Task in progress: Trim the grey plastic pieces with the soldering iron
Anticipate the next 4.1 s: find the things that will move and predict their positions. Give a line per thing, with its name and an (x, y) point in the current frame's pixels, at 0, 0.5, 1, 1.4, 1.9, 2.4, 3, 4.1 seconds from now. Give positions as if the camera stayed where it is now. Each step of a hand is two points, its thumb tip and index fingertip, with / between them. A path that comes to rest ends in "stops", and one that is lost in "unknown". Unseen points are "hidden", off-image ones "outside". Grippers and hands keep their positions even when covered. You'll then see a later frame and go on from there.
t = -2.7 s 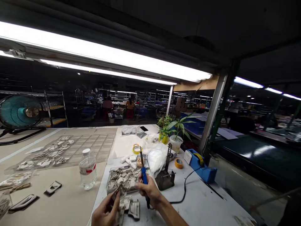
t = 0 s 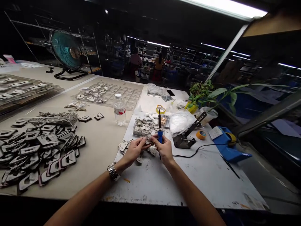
blue-handled soldering iron: (160, 134) (158, 136) (156, 136) (156, 136) (157, 134) (148, 137) stops
small grey plastic piece: (149, 139) (148, 139) (148, 141) (146, 139) (144, 136) (126, 125) (129, 126) (131, 126)
left hand: (149, 139)/(150, 143) (151, 142)/(155, 143) (150, 142)/(152, 143) (149, 139)/(145, 145) (145, 136)/(144, 139) (129, 125)/(130, 129) (131, 127)/(132, 130) (132, 128)/(132, 131)

